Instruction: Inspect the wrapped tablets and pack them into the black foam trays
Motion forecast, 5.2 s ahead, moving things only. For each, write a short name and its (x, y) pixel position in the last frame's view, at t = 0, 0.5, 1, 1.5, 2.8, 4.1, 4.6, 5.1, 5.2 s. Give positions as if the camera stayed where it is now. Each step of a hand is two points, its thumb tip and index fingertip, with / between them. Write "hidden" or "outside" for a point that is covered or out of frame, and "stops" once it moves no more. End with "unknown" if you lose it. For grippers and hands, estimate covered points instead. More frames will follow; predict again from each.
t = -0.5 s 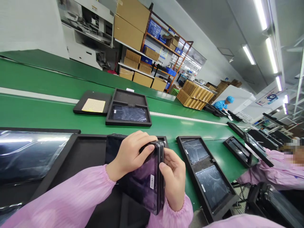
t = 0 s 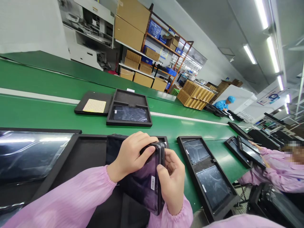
plastic-wrapped grey tablet: (161, 177) (161, 177) (161, 178) (144, 188) (117, 159) (112, 164) (114, 162) (114, 166) (114, 167)
plastic-wrapped grey tablet: (136, 177) (136, 177) (136, 178) (127, 188) (104, 165) (100, 170) (101, 168) (102, 172) (102, 173)
left hand: (153, 146)/(158, 143) (153, 146)/(158, 142) (154, 147)/(158, 143) (142, 145)/(152, 145) unknown
right hand: (159, 166)/(154, 155) (158, 166)/(154, 154) (157, 161)/(153, 155) (145, 172)/(142, 149) (109, 213)/(115, 167) (118, 181)/(112, 182) (118, 179)/(114, 176) stops

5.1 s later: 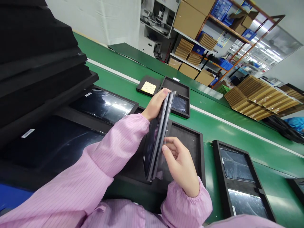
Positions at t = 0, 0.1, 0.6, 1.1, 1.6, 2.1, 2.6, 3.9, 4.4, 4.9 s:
plastic-wrapped grey tablet: (162, 137) (162, 137) (161, 132) (164, 146) (169, 157) (169, 156) (168, 159) (166, 169) (142, 159) (146, 140)
plastic-wrapped grey tablet: (153, 137) (153, 137) (152, 134) (156, 146) (163, 156) (162, 157) (163, 158) (163, 170) (135, 167) hidden
left hand: (170, 85)/(172, 98) (170, 85)/(172, 98) (164, 84)/(167, 96) (177, 93)/(177, 104) (188, 124)/(194, 115) (186, 134)/(194, 114) (188, 139)/(196, 117) (198, 143)/(199, 132) (156, 144)/(165, 126) (120, 167)/(133, 144)
right hand: (163, 147)/(160, 144) (163, 147)/(161, 144) (163, 143)/(158, 138) (165, 144)/(166, 127) (180, 138)/(179, 122) (184, 136)/(183, 121) (184, 138)/(181, 124) (191, 144)/(189, 141) (166, 138)/(161, 130) (159, 131)/(158, 134)

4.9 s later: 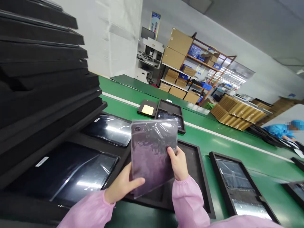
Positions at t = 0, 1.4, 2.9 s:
plastic-wrapped grey tablet: (153, 155) (157, 169) (185, 169)
left hand: (138, 180)/(145, 159) (145, 177)/(147, 170) (130, 183)/(133, 177)
right hand: (165, 145)/(163, 148) (187, 167)/(183, 164) (178, 173)/(174, 171)

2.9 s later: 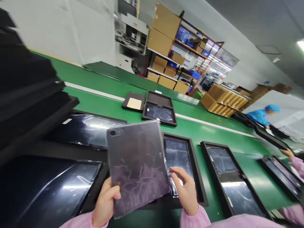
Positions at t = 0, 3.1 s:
plastic-wrapped grey tablet: (138, 167) (128, 166)
left hand: (117, 192)/(121, 184) (114, 170)/(108, 162)
right hand: (172, 172)/(168, 170) (202, 169)/(199, 165)

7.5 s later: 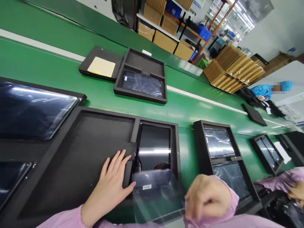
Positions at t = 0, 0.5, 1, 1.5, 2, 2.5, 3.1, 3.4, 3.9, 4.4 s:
glossy black-screened tablet: (154, 152) (154, 152) (154, 152) (154, 152) (154, 152) (155, 158) (128, 163) (123, 166) (129, 175) (137, 181)
clear plastic film with label: (158, 196) (158, 168) (145, 155) (138, 152) (149, 155) (155, 158) (116, 165) (111, 168) (116, 177) (121, 182)
left hand: (132, 178)/(131, 157) (131, 173)/(128, 158) (133, 166)/(129, 160) (133, 165)/(127, 159) (134, 163)/(130, 151) (145, 155)/(140, 150) (115, 140)/(127, 142) (112, 140)/(125, 145) (115, 142)/(124, 148) (123, 144)/(122, 154)
right hand: (195, 210)/(202, 218) (184, 163)/(176, 164) (160, 126)/(157, 119) (159, 127)/(154, 119) (177, 131)/(173, 129) (168, 154)/(170, 154) (111, 183)/(117, 151) (104, 187)/(108, 157) (126, 189)/(123, 152) (135, 159)/(139, 135)

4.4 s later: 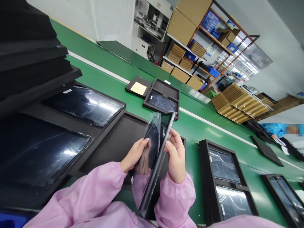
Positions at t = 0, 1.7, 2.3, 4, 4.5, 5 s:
glossy black-screened tablet: (157, 163) (155, 163) (157, 163) (151, 174) (157, 148) (156, 139)
clear plastic film with label: (148, 160) (148, 162) (150, 162) (147, 167) (150, 144) (150, 137)
left hand: (151, 137)/(146, 147) (157, 142)/(156, 152) (157, 143)/(157, 151) unknown
right hand: (164, 141)/(166, 129) (170, 132)/(172, 120) (175, 130)/(174, 122) (162, 152)/(170, 135) (158, 150)/(165, 142) (158, 139)/(163, 130)

